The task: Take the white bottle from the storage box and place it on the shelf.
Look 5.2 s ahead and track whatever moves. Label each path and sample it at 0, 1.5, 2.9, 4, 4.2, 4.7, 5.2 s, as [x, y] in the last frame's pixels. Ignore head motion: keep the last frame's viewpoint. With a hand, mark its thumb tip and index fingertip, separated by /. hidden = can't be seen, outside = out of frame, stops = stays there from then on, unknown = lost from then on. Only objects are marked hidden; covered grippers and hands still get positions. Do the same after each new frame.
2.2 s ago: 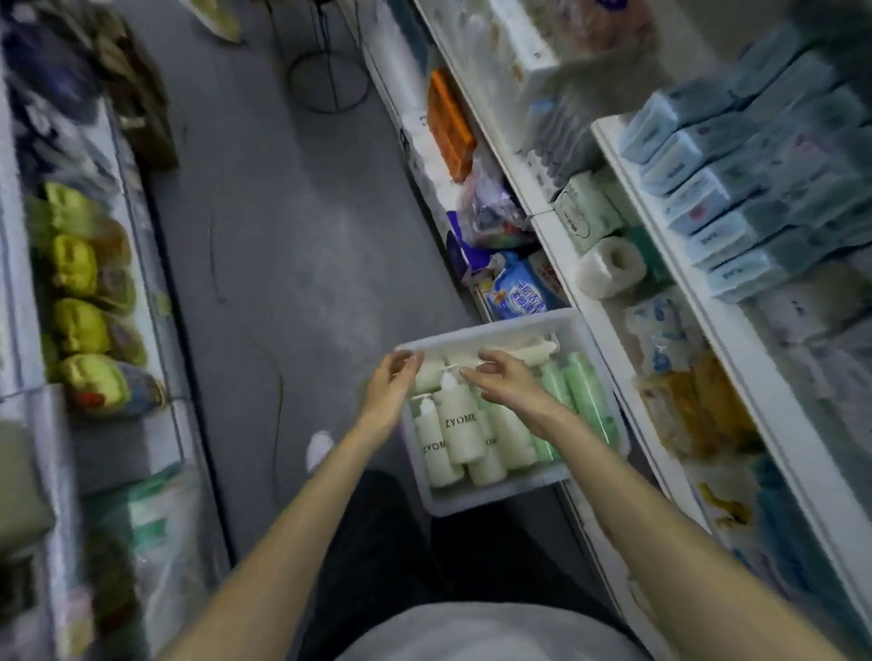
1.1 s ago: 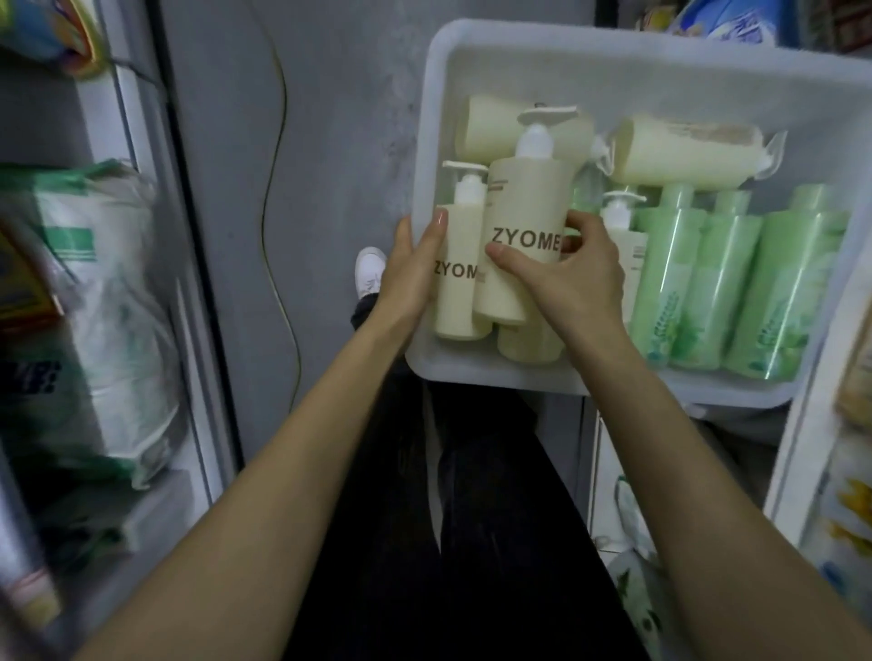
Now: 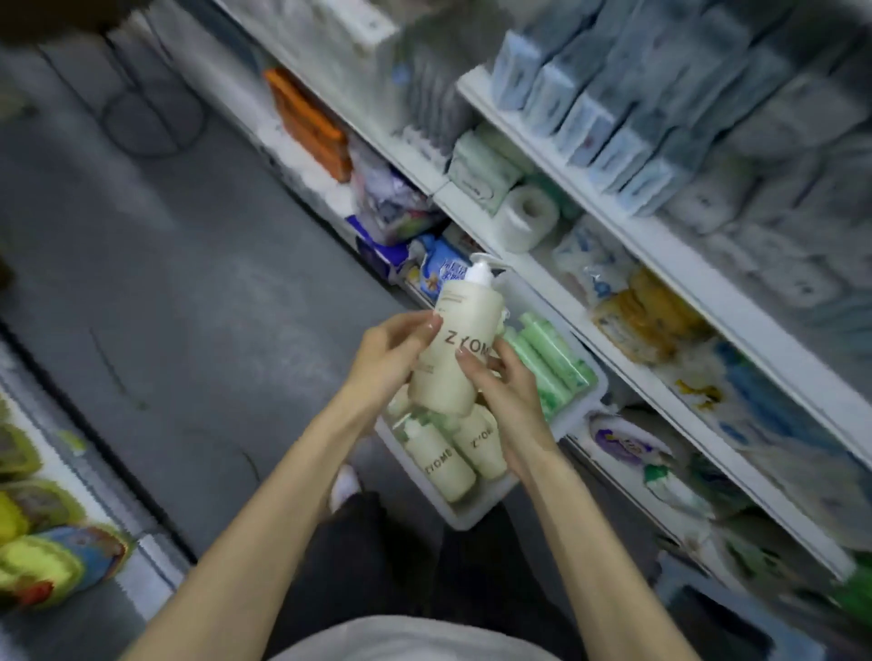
cream ZYOME pump bottle: [456, 343] outside outside stops
left hand: [435, 320]/[446, 318] outside outside [388, 460]/[398, 464] [487, 470]/[484, 465] [462, 415]/[450, 406] [457, 390]/[453, 381]
right hand: [455, 354]/[463, 336] outside outside [493, 441]/[488, 420] [541, 451]/[532, 432] [511, 384]/[504, 368] [465, 372]/[456, 366]

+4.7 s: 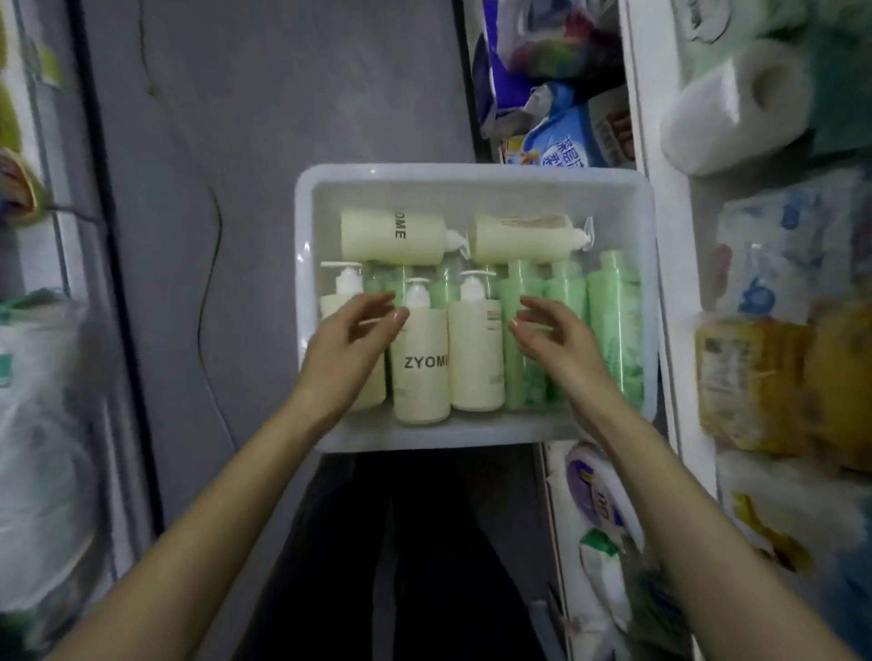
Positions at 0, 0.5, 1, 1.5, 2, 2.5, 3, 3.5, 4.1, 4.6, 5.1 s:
cream ZYOME pump bottle: [477, 352] [477, 352] [476, 362] [473, 356] [479, 363] [563, 352] hidden hidden hidden hidden hidden
left hand: [401, 308]/[400, 289] [431, 280]/[436, 267] [429, 283]/[436, 269] [426, 297]/[435, 283] [480, 351]/[471, 319] [555, 330]/[550, 287] unknown
right hand: [508, 322]/[517, 297] [464, 272]/[461, 260] [461, 286]/[463, 290] [475, 306]/[471, 290] [480, 302]/[477, 284] [614, 155]/[623, 123] unknown

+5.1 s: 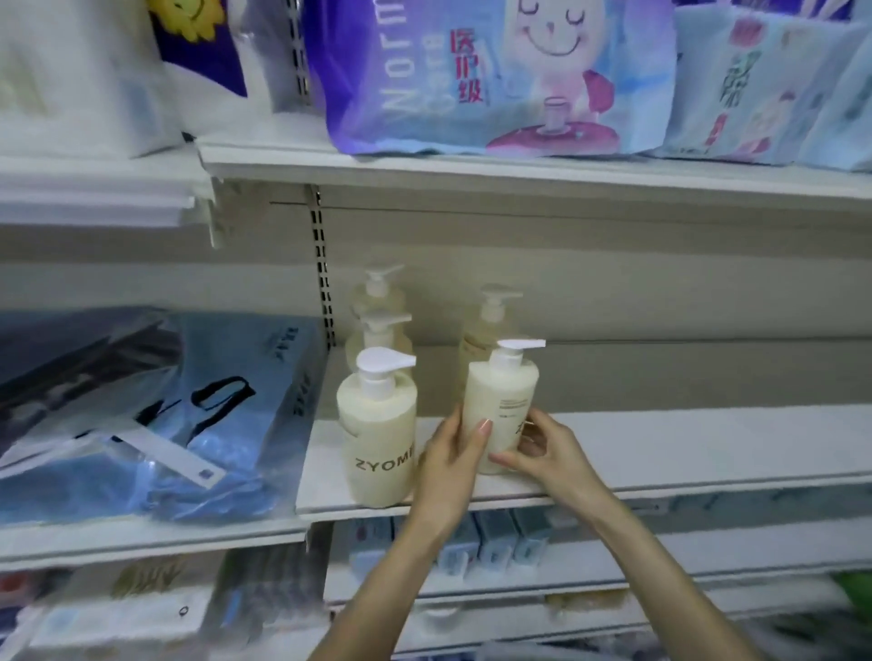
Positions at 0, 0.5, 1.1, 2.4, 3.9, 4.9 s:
cream ZYOME pump bottle: [499, 409] [493, 390] [472, 345] stops
cream ZYOME pump bottle: outside outside outside outside outside [574, 497]
left hand: [494, 419]/[487, 400] [480, 407]/[461, 391] [595, 658]/[578, 632] outside outside [611, 530]/[571, 475]
right hand: [493, 463]/[498, 413] [491, 440]/[506, 397] outside/[630, 622] outside outside [656, 599]/[592, 529]

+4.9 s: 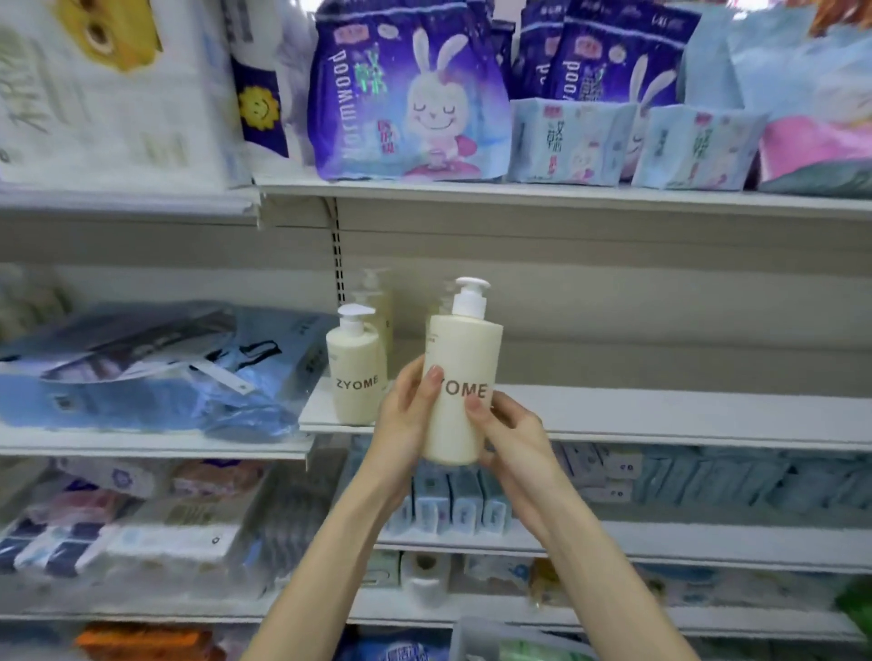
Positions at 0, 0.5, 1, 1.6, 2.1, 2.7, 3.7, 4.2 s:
cream ZYOME pump bottle: [459, 386] [441, 383] [449, 378] [446, 369] stops
left hand: [444, 367]/[449, 363] [417, 383]/[427, 366] [423, 376]/[433, 359] [422, 365]/[426, 349] [429, 401]/[435, 389] outside outside outside
right hand: [464, 403]/[456, 392] [422, 400]/[458, 383] [429, 399]/[460, 379] [426, 386]/[457, 369] [464, 422]/[471, 406] outside outside outside

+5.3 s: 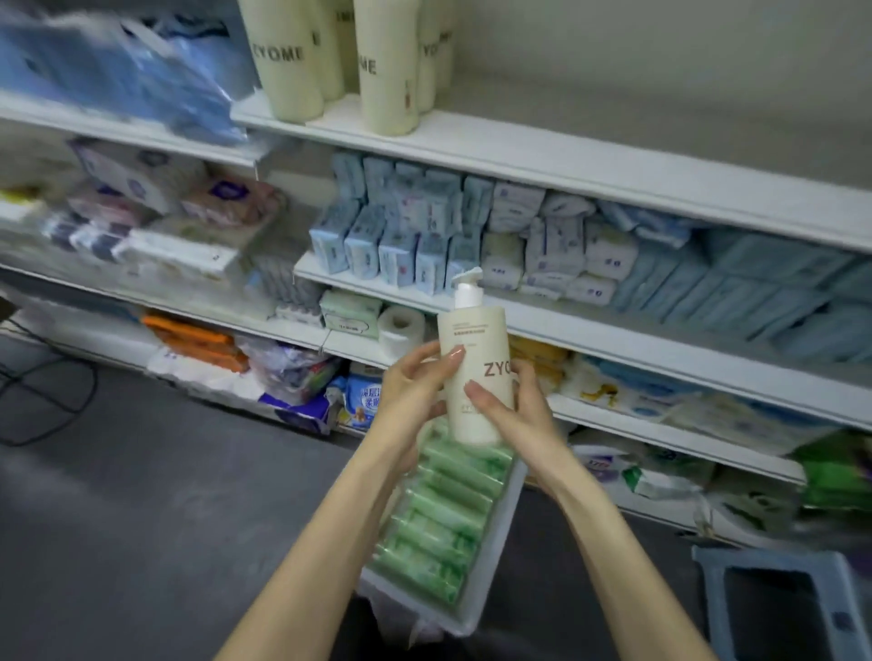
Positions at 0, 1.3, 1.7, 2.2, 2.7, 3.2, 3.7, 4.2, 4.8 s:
cream ZYOME pump bottle: [477, 371] [493, 59] [511, 39] [532, 24] stops
left hand: [458, 353]/[458, 346] [460, 6]/outside outside/[485, 34] [504, 10]/[524, 40] [501, 11]/[502, 28] [394, 241]/[409, 240] [318, 364]/[334, 365] [286, 414]/[301, 414] [400, 523]/[404, 522]
right hand: [468, 383]/[493, 357] [461, 107]/[499, 72] [497, 89]/[517, 62] [513, 53]/[534, 47] [547, 32]/[553, 32] [468, 245]/[460, 246] [399, 384]/[396, 386] [394, 419]/[394, 421] [444, 470]/[440, 473]

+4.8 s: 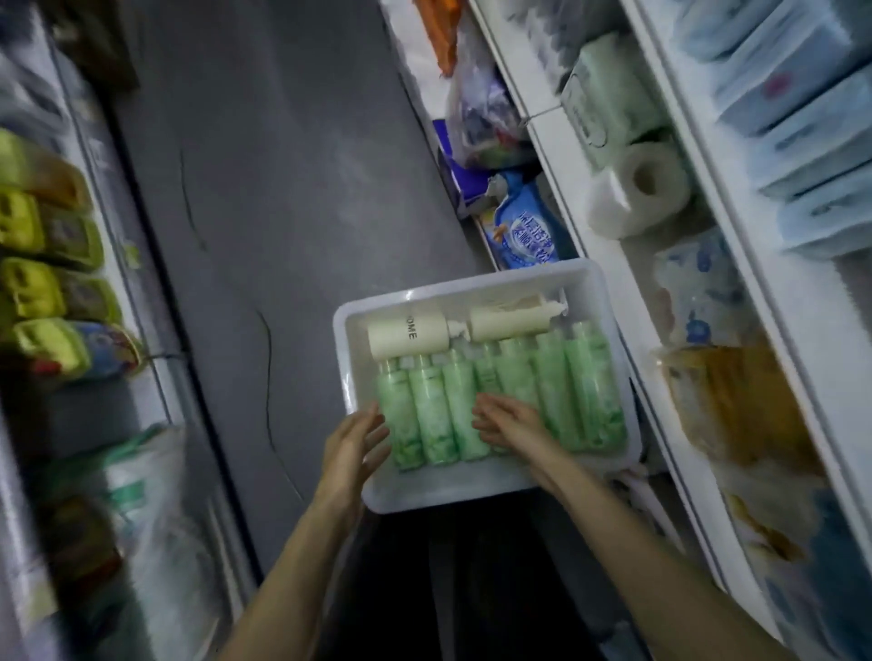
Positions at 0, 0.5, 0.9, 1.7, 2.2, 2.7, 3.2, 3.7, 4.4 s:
cream ZYOME pump bottle: [409, 335] [409, 335] [405, 336] [410, 341] [468, 312] hidden hidden hidden hidden
left hand: [379, 407]/[386, 408] [389, 353]/[374, 340] [387, 333]/[385, 323] [400, 373]/[389, 372] [446, 335]/[437, 317] outside unknown
right hand: [476, 403]/[471, 399] [442, 352]/[451, 339] [426, 339]/[437, 322] [400, 323]/[427, 307] [480, 294]/[520, 271] unknown

